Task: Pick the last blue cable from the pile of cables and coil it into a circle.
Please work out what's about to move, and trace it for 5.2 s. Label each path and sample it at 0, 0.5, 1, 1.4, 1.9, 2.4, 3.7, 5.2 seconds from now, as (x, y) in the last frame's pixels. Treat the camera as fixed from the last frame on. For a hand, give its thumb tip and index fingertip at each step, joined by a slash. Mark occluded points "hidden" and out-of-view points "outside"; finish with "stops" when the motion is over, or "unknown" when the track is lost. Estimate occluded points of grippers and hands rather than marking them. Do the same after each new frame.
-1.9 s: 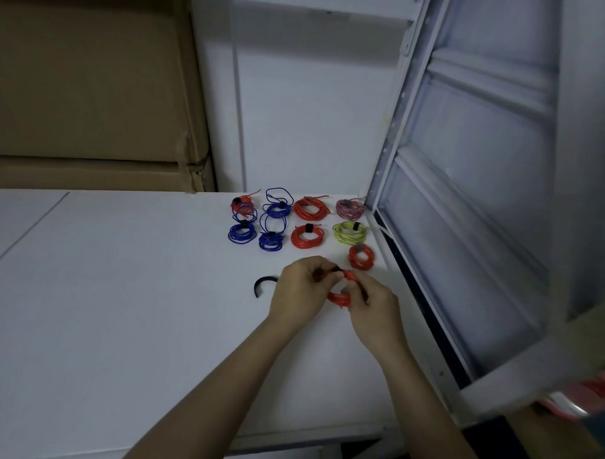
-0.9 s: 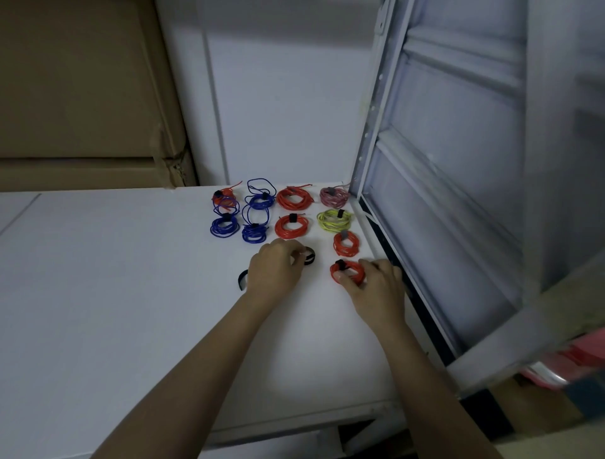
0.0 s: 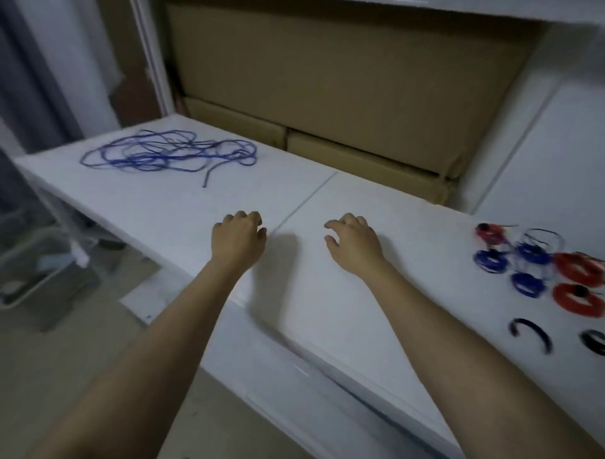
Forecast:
long blue cable: (165, 152) (165, 152) (167, 159) (134, 137) (142, 145) (134, 138) (124, 130) (134, 139)
left hand: (263, 226)/(257, 219) (94, 171)/(90, 161) (109, 134)/(110, 128) (139, 96)/(152, 100) (150, 88)/(148, 90) (120, 72)/(121, 70) (125, 89)/(123, 103) (124, 69)/(107, 75)
right hand: (330, 232)/(328, 219) (167, 167)/(168, 158) (175, 140)/(177, 137) (148, 72)/(149, 63) (150, 110)/(144, 110) (166, 96)/(165, 105) (136, 85)/(133, 84) (149, 118)/(150, 131)

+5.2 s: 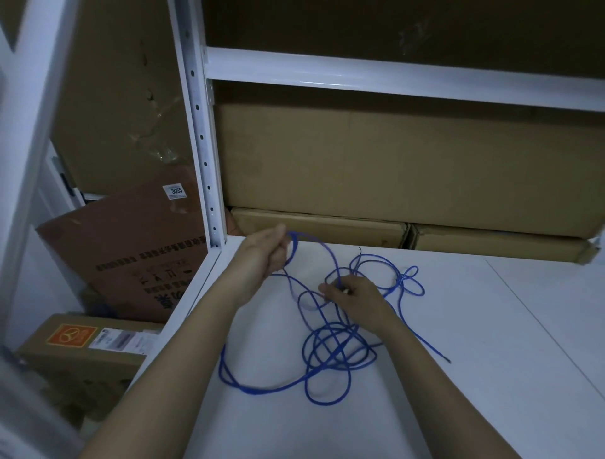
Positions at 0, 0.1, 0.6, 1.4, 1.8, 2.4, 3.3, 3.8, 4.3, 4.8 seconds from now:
left hand: (281, 224)/(284, 247) (266, 209)/(274, 228) (282, 179)/(296, 203) (252, 228)/(266, 232) (267, 235)/(282, 240) (304, 237)/(310, 256) (270, 226)/(283, 231) (312, 246)/(309, 265) (281, 226)/(290, 240) (276, 225)/(287, 224)
right hand: (319, 283)/(332, 303) (324, 280)/(340, 298) (371, 152)/(357, 166) (320, 272)/(302, 256) (307, 266)/(294, 262) (329, 230)/(330, 231) (298, 265)/(292, 265) (319, 240)/(325, 239) (319, 239)/(309, 238) (308, 254)/(303, 251)

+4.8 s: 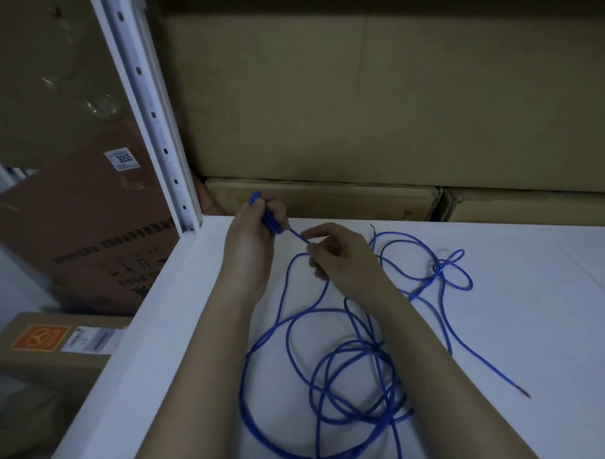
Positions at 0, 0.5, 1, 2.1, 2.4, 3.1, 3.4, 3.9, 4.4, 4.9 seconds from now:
long blue cable: (352, 355) (352, 355) (354, 354) (355, 347) (359, 350) (372, 370) (388, 397) (385, 390) (384, 377) (389, 412)
left hand: (260, 202)/(275, 201) (295, 223)/(292, 238) (275, 206)/(283, 220) (292, 204)/(310, 206) (287, 199)/(305, 198) (306, 259)/(309, 261) (305, 287)/(274, 299) (239, 253)/(210, 277) (206, 211)/(195, 239) (259, 217)/(245, 242)
right hand: (311, 243)/(303, 239) (306, 240)/(291, 240) (318, 235)/(316, 250) (309, 262)/(304, 248) (327, 240)/(311, 243) (349, 273)/(338, 273) (359, 267)/(348, 270) (373, 230)/(367, 230) (442, 215)/(433, 220) (361, 307)/(347, 291)

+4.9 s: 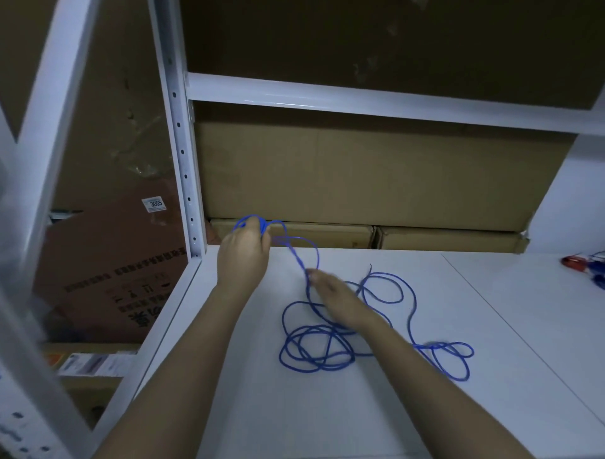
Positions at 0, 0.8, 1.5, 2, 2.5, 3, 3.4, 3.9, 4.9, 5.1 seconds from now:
long blue cable: (329, 329) (319, 305) (301, 288) (296, 296) (297, 302) (303, 302) (294, 306) (298, 303) (296, 310) (299, 309)
left hand: (262, 228)/(256, 239) (273, 200)/(265, 219) (263, 152)/(263, 173) (248, 155)/(255, 175) (255, 201)/(253, 221) (278, 236)/(270, 251) (250, 230)/(245, 241) (272, 218)/(267, 235) (293, 281)/(283, 295) (302, 289)/(288, 303)
right hand: (314, 278)/(308, 275) (354, 179)/(351, 177) (336, 163)/(335, 169) (340, 154)/(334, 154) (349, 224)/(346, 223) (335, 205)/(324, 181) (318, 251)/(309, 265) (364, 169)/(341, 160) (340, 258)/(338, 255) (346, 257)/(338, 252)

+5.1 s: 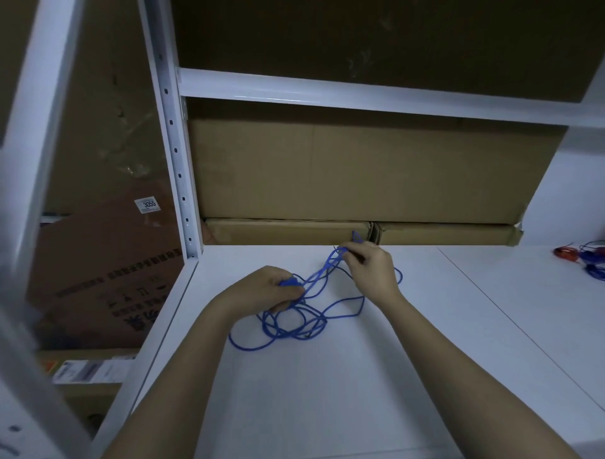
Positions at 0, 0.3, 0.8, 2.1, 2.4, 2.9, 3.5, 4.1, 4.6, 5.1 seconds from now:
long blue cable: (301, 308) (310, 307) (309, 303) (312, 304) (308, 302) (307, 312) (306, 310) (316, 307) (313, 308) (308, 304)
left hand: (305, 287)/(290, 302) (319, 291)/(307, 302) (307, 268)/(298, 280) (284, 213)/(287, 231) (306, 218)/(307, 235) (285, 221)/(293, 219) (312, 253)/(301, 275) (250, 209)/(255, 234) (252, 191)/(261, 213) (291, 191)/(294, 220)
right hand: (346, 253)/(338, 249) (339, 238)/(335, 231) (349, 229)/(360, 228) (352, 272)/(352, 240) (324, 252)/(316, 264) (305, 293)/(304, 293) (337, 261)/(334, 260) (384, 270)/(379, 275) (382, 281)/(379, 285) (309, 256)/(302, 267)

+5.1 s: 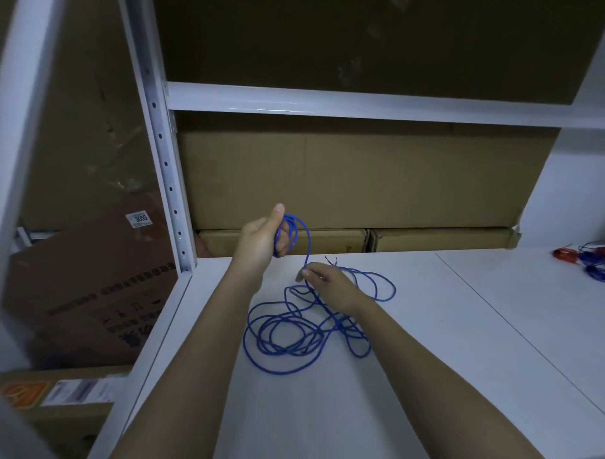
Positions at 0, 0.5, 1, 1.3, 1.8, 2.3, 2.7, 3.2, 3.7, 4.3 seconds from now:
left hand: (281, 204)/(285, 234) (266, 222)/(274, 228) (321, 280)/(296, 290) (307, 263)/(285, 273) (211, 206)/(202, 228) (271, 211)/(259, 237) (273, 208)/(262, 233) (249, 217)/(242, 244) (253, 223)/(244, 250) (260, 215)/(270, 215)
right hand: (303, 269)/(296, 280) (291, 288)/(289, 292) (319, 288)/(323, 276) (339, 269)/(334, 276) (418, 268)/(410, 271) (350, 267)/(340, 258) (314, 253)/(303, 265) (344, 274)/(344, 282) (322, 246)/(319, 274) (309, 262)/(312, 275)

